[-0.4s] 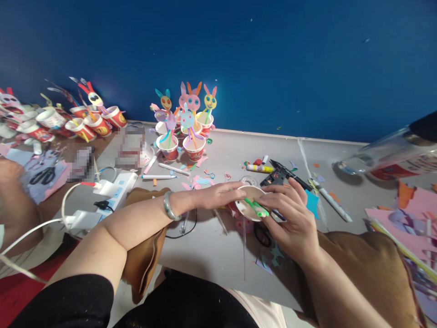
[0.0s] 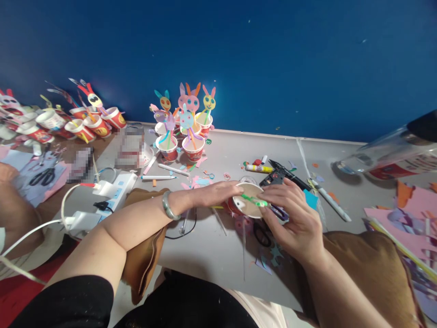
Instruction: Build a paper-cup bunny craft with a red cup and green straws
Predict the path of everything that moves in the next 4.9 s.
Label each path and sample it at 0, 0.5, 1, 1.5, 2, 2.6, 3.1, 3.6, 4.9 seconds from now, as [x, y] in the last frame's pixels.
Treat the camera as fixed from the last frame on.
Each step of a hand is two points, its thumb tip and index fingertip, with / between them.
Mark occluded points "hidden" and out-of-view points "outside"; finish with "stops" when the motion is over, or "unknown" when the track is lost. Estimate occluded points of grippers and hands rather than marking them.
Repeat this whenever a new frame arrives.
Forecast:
green straw bunny figure: [255, 200] [254, 188] [248, 187] [235, 195] [235, 193] [236, 194] [236, 195] [247, 192] [247, 198]
left hand: [248, 191]/[254, 196] [249, 186]/[257, 195] [238, 187]/[249, 169] [248, 202]/[248, 197] [250, 202]/[248, 198] [252, 205]/[252, 202] [253, 205]/[252, 207] [249, 200]/[253, 183] [245, 202]/[239, 198]
right hand: [262, 206]/[259, 199] [241, 209]/[254, 179] [245, 205]/[254, 179] [238, 212]/[245, 182] [236, 215]/[249, 182] [235, 218]/[249, 184] [234, 219]/[249, 184] [245, 211]/[261, 181] [246, 212]/[251, 185]

